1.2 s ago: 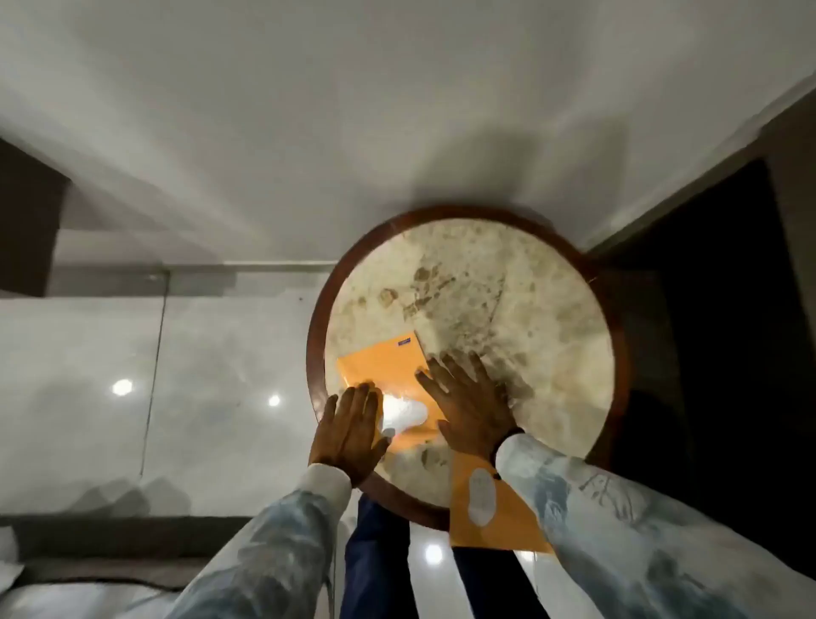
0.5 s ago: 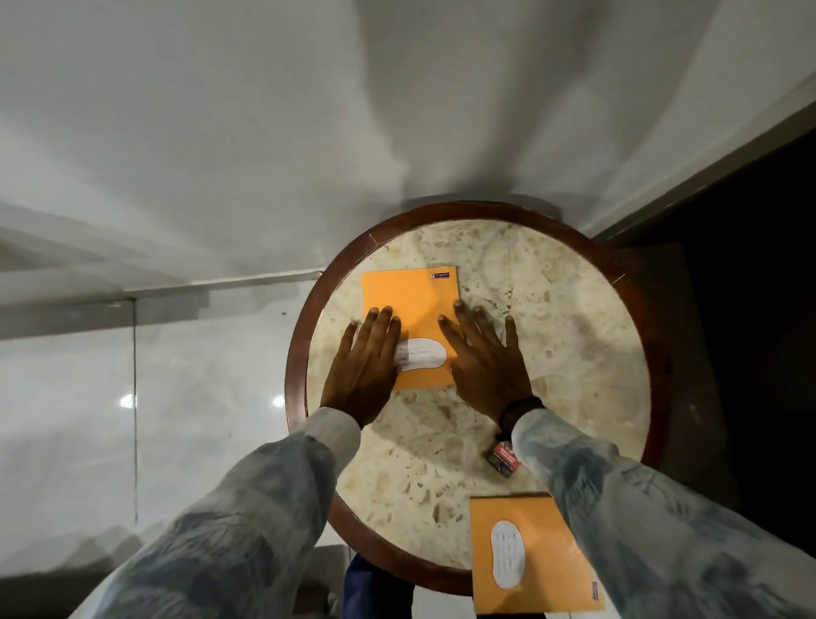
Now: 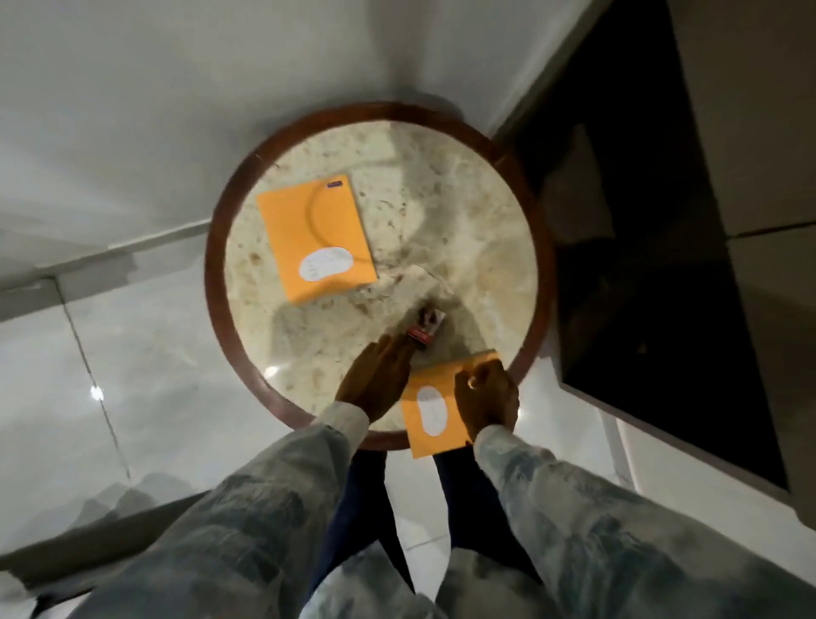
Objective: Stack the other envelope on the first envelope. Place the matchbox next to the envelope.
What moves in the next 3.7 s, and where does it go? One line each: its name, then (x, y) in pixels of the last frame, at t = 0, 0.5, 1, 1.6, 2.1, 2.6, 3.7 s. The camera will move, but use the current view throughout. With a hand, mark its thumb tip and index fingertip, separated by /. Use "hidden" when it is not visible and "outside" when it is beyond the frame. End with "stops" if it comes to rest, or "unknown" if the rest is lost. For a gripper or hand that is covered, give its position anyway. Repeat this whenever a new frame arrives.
orange envelope with white label: (316, 239) (316, 239) (316, 239) (323, 233) (326, 218) (319, 239) (322, 239)
orange envelope with white label: (453, 403) (464, 406) (354, 264) (323, 236) (330, 227) (319, 238) (321, 238)
small red and black matchbox: (427, 325) (427, 325) (427, 325) (427, 325) (427, 325) (427, 325) (415, 230)
left hand: (399, 366)/(406, 345) (441, 400)/(436, 360) (339, 285)/(299, 260) (300, 235)/(287, 226) (299, 242)/(280, 231) (305, 239)/(275, 237) (350, 243)/(318, 211)
right hand: (461, 374)/(470, 379) (483, 429)/(488, 439) (381, 262)/(385, 246) (340, 211)/(346, 216) (340, 231)/(359, 195) (338, 224)/(357, 209) (403, 225)/(421, 214)

